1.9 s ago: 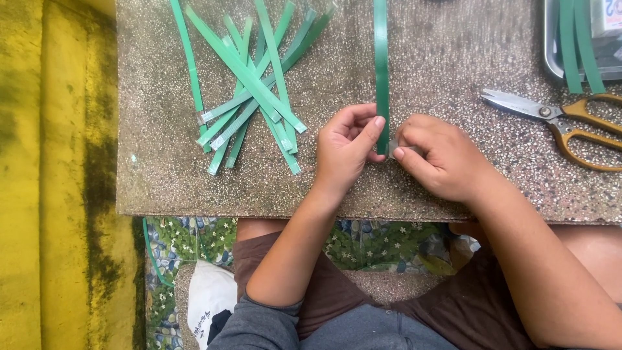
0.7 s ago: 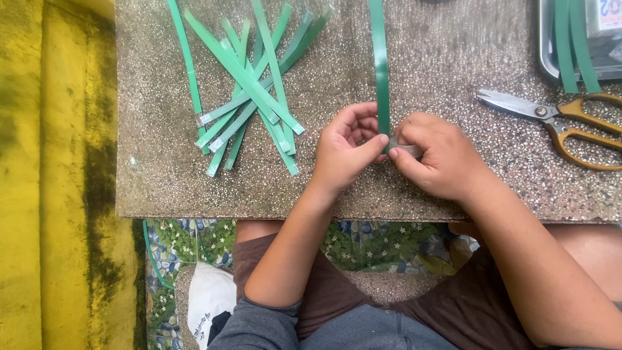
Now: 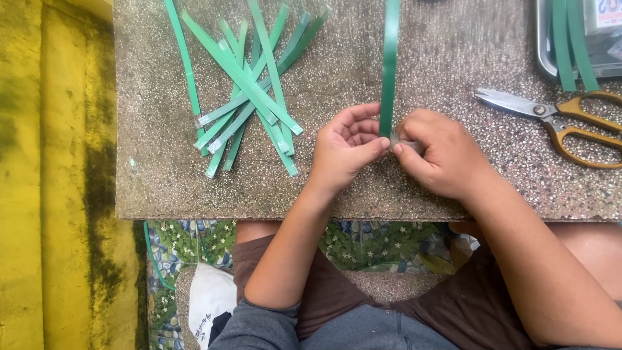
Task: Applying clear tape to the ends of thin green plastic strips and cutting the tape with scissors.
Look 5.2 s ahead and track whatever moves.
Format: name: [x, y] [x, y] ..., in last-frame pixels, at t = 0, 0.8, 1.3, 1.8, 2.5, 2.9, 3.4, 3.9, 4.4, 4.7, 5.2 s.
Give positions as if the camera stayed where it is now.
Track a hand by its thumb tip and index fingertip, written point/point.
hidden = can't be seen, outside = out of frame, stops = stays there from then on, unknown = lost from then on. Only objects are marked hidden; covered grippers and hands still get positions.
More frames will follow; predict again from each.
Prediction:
green plastic strip: [390, 64] [395, 63] [414, 65] [427, 63] [372, 61] [367, 62] stops
left hand: [389, 142]/[376, 105] [388, 139]/[384, 114] [390, 135]/[389, 115] [398, 132]/[392, 117] [377, 120]/[378, 114] [377, 118]/[378, 111] [377, 119]/[380, 112] [381, 122]/[382, 115] [387, 127]/[380, 108] [373, 121]/[377, 116] [372, 120]/[377, 116]
right hand: [396, 145]/[413, 153] [401, 141]/[414, 146] [397, 142]/[412, 145] [397, 145]/[414, 144] [395, 146]/[405, 144] [395, 143]/[407, 143] [397, 142]/[407, 142] [397, 144]/[407, 143] [390, 148]/[401, 143] [390, 151]/[406, 144] [396, 145]/[409, 145]

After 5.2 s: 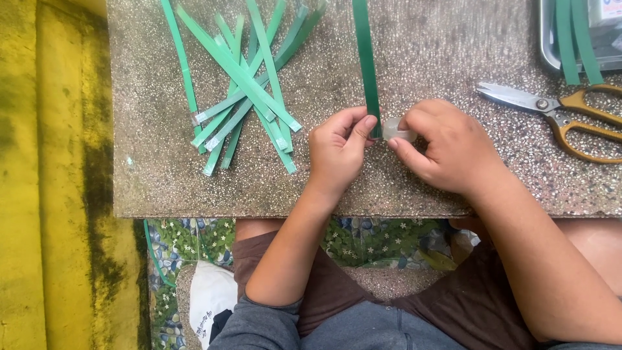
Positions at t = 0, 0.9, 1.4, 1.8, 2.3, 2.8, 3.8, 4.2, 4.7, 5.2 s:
green plastic strip: [365, 54] [402, 55] [358, 52] [363, 54] [364, 55] [367, 54] [364, 55] [367, 57] [369, 57] [378, 54]
right hand: [396, 141]/[408, 141] [390, 144]/[398, 135] [390, 144]/[401, 140] [391, 144]/[404, 141] [395, 141]/[406, 138] [394, 143]/[402, 138] [393, 141]/[407, 137] [393, 141]/[407, 136] [395, 138]/[407, 132] [389, 136]/[402, 128]

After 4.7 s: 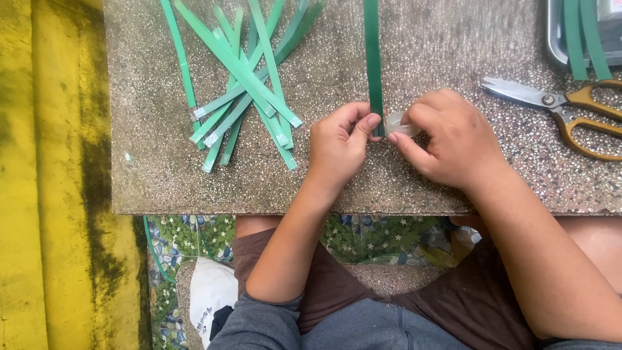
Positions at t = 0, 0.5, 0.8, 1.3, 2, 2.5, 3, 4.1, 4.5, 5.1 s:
green plastic strip: [372, 51] [382, 47] [373, 47] [342, 49] [354, 52] [350, 51] [354, 42] [327, 42] [313, 36] [264, 33]
roll of clear tape: [400, 125] [398, 122] [395, 123] [387, 130] [392, 123] [395, 129] [403, 118] [399, 113] [396, 107] [379, 90]
yellow-handled scissors: [556, 101] [556, 101] [556, 101] [556, 101] [556, 101] [556, 101] [556, 101] [555, 103] [549, 102] [447, 163]
left hand: [375, 114]/[381, 116] [373, 111]/[382, 102] [372, 119]/[383, 106] [374, 108]/[386, 109] [380, 115]/[392, 110] [386, 119]/[399, 112] [384, 130]/[388, 94] [376, 118]/[388, 107] [372, 113]/[383, 104] [355, 102]/[365, 105]
right hand: [397, 134]/[410, 128] [392, 132]/[405, 124] [390, 135]/[404, 127] [383, 142]/[400, 133] [395, 135]/[407, 128] [394, 135]/[406, 130] [400, 126]/[406, 119] [578, 136]/[596, 96] [576, 131]/[588, 106] [461, 190]/[454, 190]

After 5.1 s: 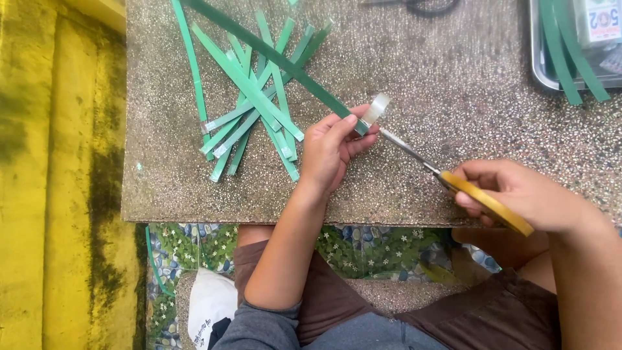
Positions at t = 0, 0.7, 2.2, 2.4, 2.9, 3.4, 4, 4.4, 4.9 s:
green plastic strip: [274, 56] [279, 57] [330, 58] [347, 66] [346, 63] [290, 80] [318, 104] [393, 92] [404, 93]
roll of clear tape: [377, 108] [381, 109] [400, 127] [401, 141] [511, 82] [507, 87] stops
yellow-handled scissors: [439, 175] [420, 169] [533, 124] stops
left hand: [355, 119]/[365, 121] [357, 121]/[357, 133] [379, 135]/[390, 125] [385, 143]/[396, 135] [383, 135]/[394, 124] [384, 132]/[387, 125] [348, 115]/[356, 109] [308, 102]/[313, 98] [288, 107]/[306, 94]
right hand: [455, 202]/[449, 203] [427, 193]/[429, 198] [452, 142]/[453, 97] [418, 153]/[403, 127] [519, 97]/[527, 83] [390, 145]/[392, 140] [417, 149]/[420, 154] [497, 95]/[496, 106] [517, 73]/[508, 85]

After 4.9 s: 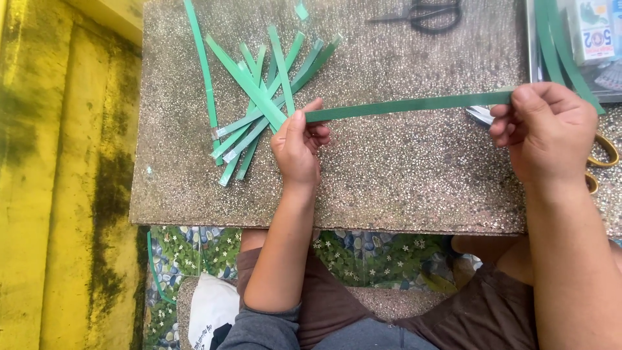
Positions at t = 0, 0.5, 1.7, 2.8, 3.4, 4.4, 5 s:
green plastic strip: [408, 104] [404, 96] [529, 25] [479, 48] stops
roll of clear tape: [508, 100] [508, 100] [508, 100] [508, 100] [508, 100] [506, 101] [425, 131]
green plastic strip: [545, 44] [545, 44] hidden [562, 39] [602, 28] [388, 200] [378, 194]
left hand: [298, 115]/[316, 103] [308, 111]/[316, 103] [320, 113]/[325, 105] [323, 114]/[333, 109] [326, 116]/[336, 111] [368, 134]/[380, 125] [381, 145]/[380, 137]
right hand: [516, 88]/[508, 98] [508, 88]/[501, 101] [558, 74]/[558, 67] [569, 86]/[586, 73] [602, 65]/[612, 58] [499, 110]/[507, 101] [447, 132]/[437, 136]

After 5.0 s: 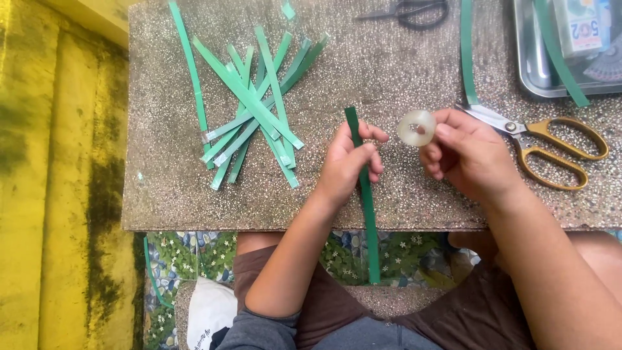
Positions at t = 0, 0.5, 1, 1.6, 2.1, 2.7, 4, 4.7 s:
roll of clear tape: [416, 128] [394, 144] [390, 143] [392, 148] [392, 150] stops
left hand: [373, 144]/[371, 135] [395, 153]/[373, 136] [387, 148]/[365, 135] stops
right hand: [438, 128]/[428, 133] [399, 157]/[402, 127] [401, 152]/[402, 134] [396, 163]/[407, 142] [394, 167]/[402, 162] [397, 165]/[410, 153] [400, 168]/[415, 151] [416, 156]/[415, 158]

